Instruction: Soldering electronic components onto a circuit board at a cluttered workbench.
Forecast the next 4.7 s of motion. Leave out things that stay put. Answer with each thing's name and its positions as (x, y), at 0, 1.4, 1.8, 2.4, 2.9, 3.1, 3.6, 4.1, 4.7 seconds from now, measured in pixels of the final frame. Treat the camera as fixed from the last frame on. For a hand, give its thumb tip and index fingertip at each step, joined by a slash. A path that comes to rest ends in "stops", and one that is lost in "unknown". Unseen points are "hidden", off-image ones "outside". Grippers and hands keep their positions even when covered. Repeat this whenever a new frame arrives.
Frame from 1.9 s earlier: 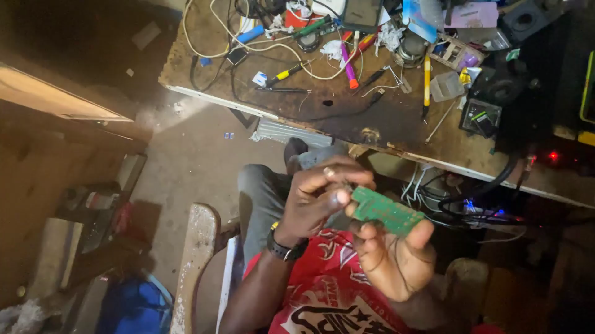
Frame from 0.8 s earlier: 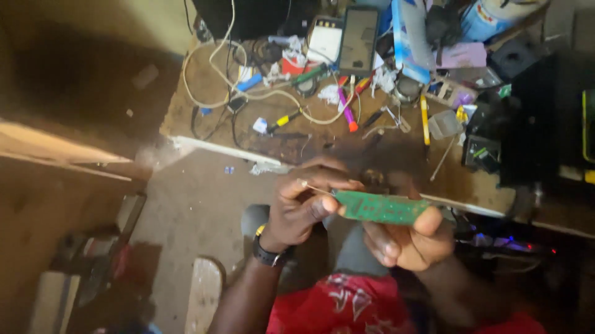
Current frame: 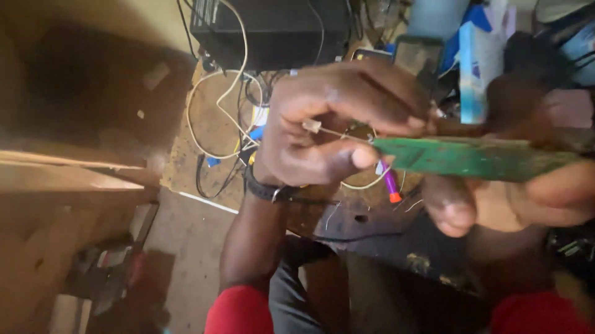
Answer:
green circuit board with LED: (474, 160) hidden hidden hidden outside (594, 53) (573, 71) (482, 154) (412, 294)

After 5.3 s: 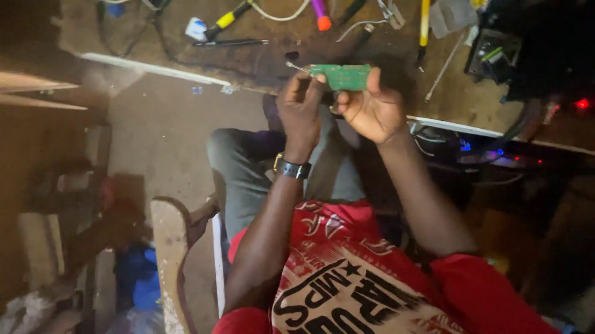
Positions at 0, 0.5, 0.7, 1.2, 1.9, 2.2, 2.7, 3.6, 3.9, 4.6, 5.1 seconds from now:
right hand: (375, 72)/(352, 78) (381, 67)/(358, 72) (380, 71)/(362, 72) (380, 76)/(370, 70) (381, 76)/(367, 74) (380, 76)/(367, 73) (380, 76)/(370, 72) (379, 75)/(369, 70) stops

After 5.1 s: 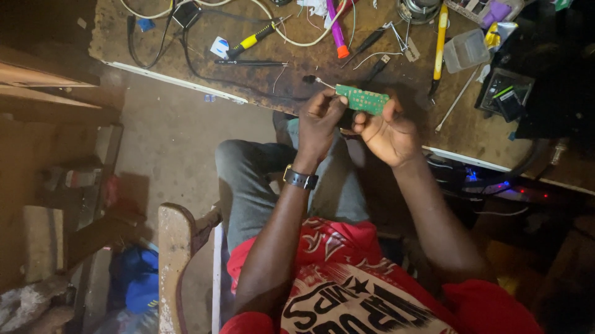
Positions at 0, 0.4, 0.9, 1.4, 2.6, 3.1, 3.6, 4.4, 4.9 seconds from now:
green circuit board with LED: (362, 100) (359, 99) (351, 101) (352, 99) (352, 99) (376, 88) (371, 92) stops
left hand: (343, 99)/(341, 95) (342, 89)/(350, 78) (340, 91)/(349, 95) (339, 92)/(350, 96) (333, 99)/(345, 102) (355, 87)/(358, 85) (358, 87)/(360, 83) (355, 87)/(359, 88) (350, 90)/(356, 88)
right hand: (389, 105)/(383, 93) (361, 124)/(373, 107) (337, 125)/(354, 110) (338, 123)/(359, 106) (341, 119)/(356, 112) (395, 100)/(395, 92) (399, 98)/(394, 88) (393, 100)/(387, 91) (390, 98)/(387, 94)

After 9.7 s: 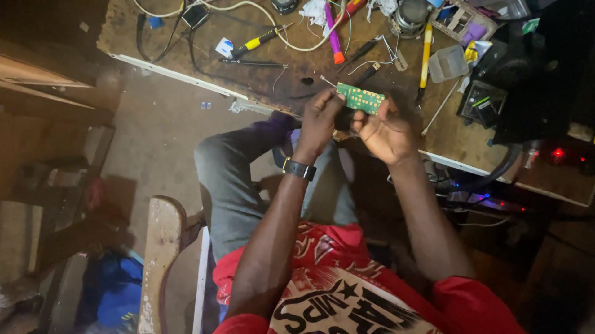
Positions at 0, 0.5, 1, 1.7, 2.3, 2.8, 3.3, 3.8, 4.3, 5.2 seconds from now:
green circuit board with LED: (361, 99) (344, 106) (345, 104) (345, 101) (345, 98) (368, 94) (370, 94) (369, 93) (372, 93) (348, 100)
left hand: (344, 97)/(349, 96) (337, 95)/(346, 90) (328, 95)/(332, 92) (332, 95)/(338, 93) (335, 99)/(341, 90) (349, 92)/(347, 83) (353, 98)/(352, 88) (351, 101)/(351, 93) (354, 97)/(353, 91) (340, 91)/(346, 106)
right hand: (383, 105)/(381, 103) (337, 126)/(354, 116) (337, 126)/(354, 112) (336, 124)/(350, 113) (344, 119)/(357, 109) (394, 104)/(383, 95) (402, 95)/(381, 98) (403, 88)/(376, 91) (402, 93)/(380, 93) (333, 124)/(349, 108)

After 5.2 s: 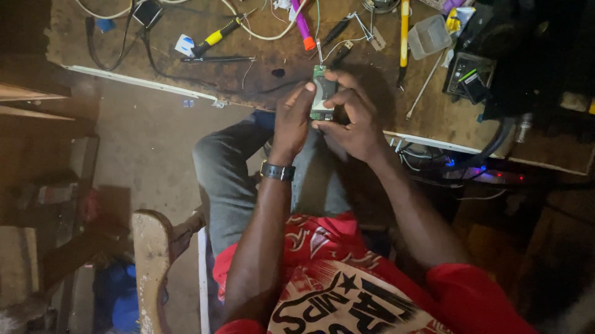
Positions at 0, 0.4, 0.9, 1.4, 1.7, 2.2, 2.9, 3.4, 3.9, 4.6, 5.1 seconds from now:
green circuit board with LED: (323, 94) (323, 93) (322, 93) (320, 93) (319, 96) (319, 96) (332, 89) (337, 88) (342, 86) (339, 88) (317, 102)
left hand: (313, 85)/(320, 100) (308, 85)/(318, 97) (309, 86)/(319, 100) (301, 82)/(311, 69) (303, 85)/(311, 71) (302, 85)/(310, 71) (309, 88)/(313, 75) (317, 85)/(325, 87) (318, 83)/(324, 84) (321, 90)/(326, 84) (300, 93)/(305, 84)
right hand: (309, 121)/(324, 103) (308, 117)/(321, 104) (309, 118)/(321, 107) (308, 119)/(324, 105) (306, 121)/(319, 109) (307, 121)/(320, 109) (336, 111)/(344, 96) (370, 82)/(346, 88) (375, 79)/(348, 87) (372, 78)/(348, 86) (343, 105)/(317, 83)

